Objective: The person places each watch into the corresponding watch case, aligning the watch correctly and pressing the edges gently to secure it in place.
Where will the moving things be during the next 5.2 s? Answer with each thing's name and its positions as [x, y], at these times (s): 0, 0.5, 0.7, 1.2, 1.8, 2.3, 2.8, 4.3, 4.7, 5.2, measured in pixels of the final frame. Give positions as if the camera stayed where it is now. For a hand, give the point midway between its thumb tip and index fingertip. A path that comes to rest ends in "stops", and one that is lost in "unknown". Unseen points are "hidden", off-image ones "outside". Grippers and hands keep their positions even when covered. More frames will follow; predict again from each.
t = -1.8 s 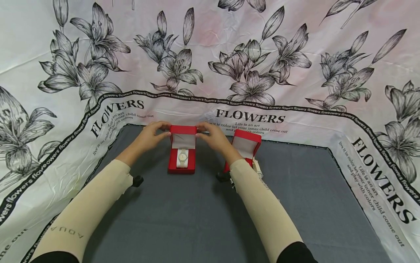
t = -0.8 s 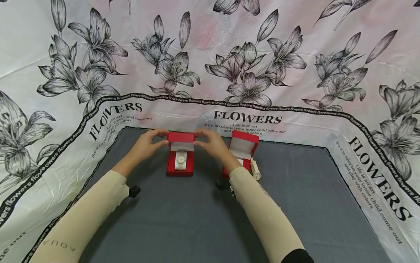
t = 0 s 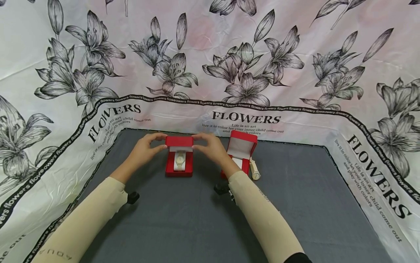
left hand: [171, 142] [170, 143] [170, 144] [172, 145] [172, 145] [171, 148] [172, 149] [172, 157] [172, 161] [172, 164]
right hand: [195, 142] [196, 143] [195, 144] [196, 147] [195, 147] [195, 149] [195, 149] [195, 157] [195, 160] [195, 162]

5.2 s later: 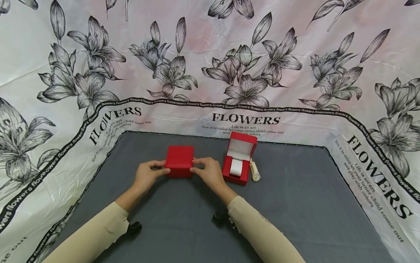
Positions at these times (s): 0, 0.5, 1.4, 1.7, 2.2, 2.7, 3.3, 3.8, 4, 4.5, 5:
left hand: [172, 166] [172, 166] [188, 162] [201, 165] [220, 171] [229, 168] [239, 163] [238, 162] [239, 163] stops
right hand: [195, 164] [195, 167] [212, 173] [222, 172] [239, 169] [251, 168] [261, 168] [263, 170] [263, 170] [262, 172] [261, 174]

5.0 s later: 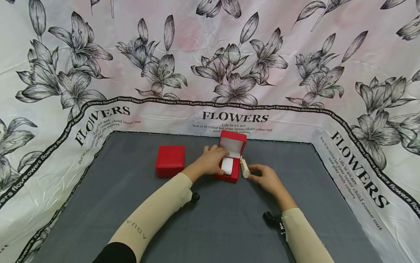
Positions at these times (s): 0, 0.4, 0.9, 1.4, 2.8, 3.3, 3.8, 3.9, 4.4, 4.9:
gold watch with cream strap: [246, 173] [246, 173] [245, 173] [245, 171] [238, 167] [237, 164] [235, 159] [235, 157] [233, 156] [231, 157]
right hand: [251, 171] [250, 172] [249, 171] [249, 169] [243, 164] [243, 161] [242, 161] [241, 162] [239, 165] [237, 166]

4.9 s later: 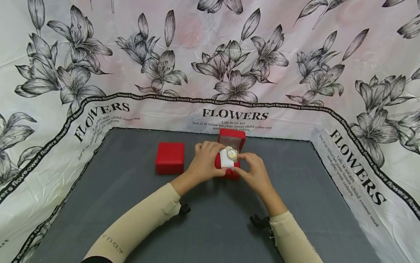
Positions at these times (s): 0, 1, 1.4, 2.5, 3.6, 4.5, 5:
gold watch with cream strap: [232, 154] [223, 160] [221, 159] [212, 152] [218, 162] stops
white watch cushion: [227, 159] [219, 165] [216, 163] [209, 156] [215, 165] [217, 167] [219, 167]
left hand: [229, 157] [220, 164] [218, 163] [211, 155] [217, 164] [217, 167] [219, 167]
right hand: [237, 163] [229, 171] [227, 170] [221, 167] stops

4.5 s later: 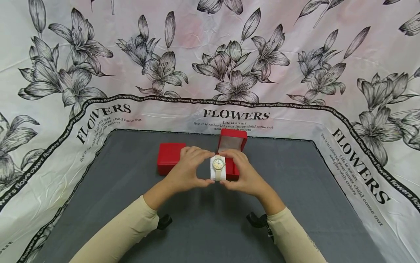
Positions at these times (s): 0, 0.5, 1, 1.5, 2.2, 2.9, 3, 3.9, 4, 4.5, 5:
gold watch with cream strap: [218, 164] [219, 165] [218, 164] [223, 164] [228, 161] [232, 158] stops
white watch cushion: [218, 168] [220, 168] [218, 167] [221, 167] [228, 164] [231, 161] stops
left hand: [218, 168] [220, 168] [219, 167] [222, 167] [226, 163] [231, 160] stops
right hand: [223, 168] [225, 168] [225, 167] [227, 167] [233, 164] [238, 162] stops

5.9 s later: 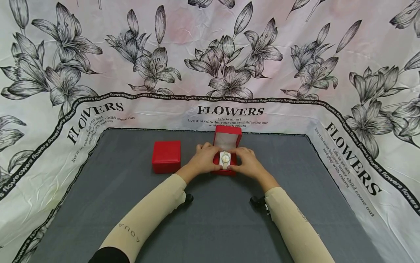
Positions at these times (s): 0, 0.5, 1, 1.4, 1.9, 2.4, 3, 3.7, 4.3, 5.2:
left hand: [226, 159] [226, 158] [226, 158] [224, 156] [216, 142] [217, 129] [221, 130] [221, 131] [222, 135] [222, 139]
right hand: [231, 159] [232, 159] [232, 159] [236, 158] [247, 148] [248, 136] [245, 133] [244, 134] [244, 138] [244, 141]

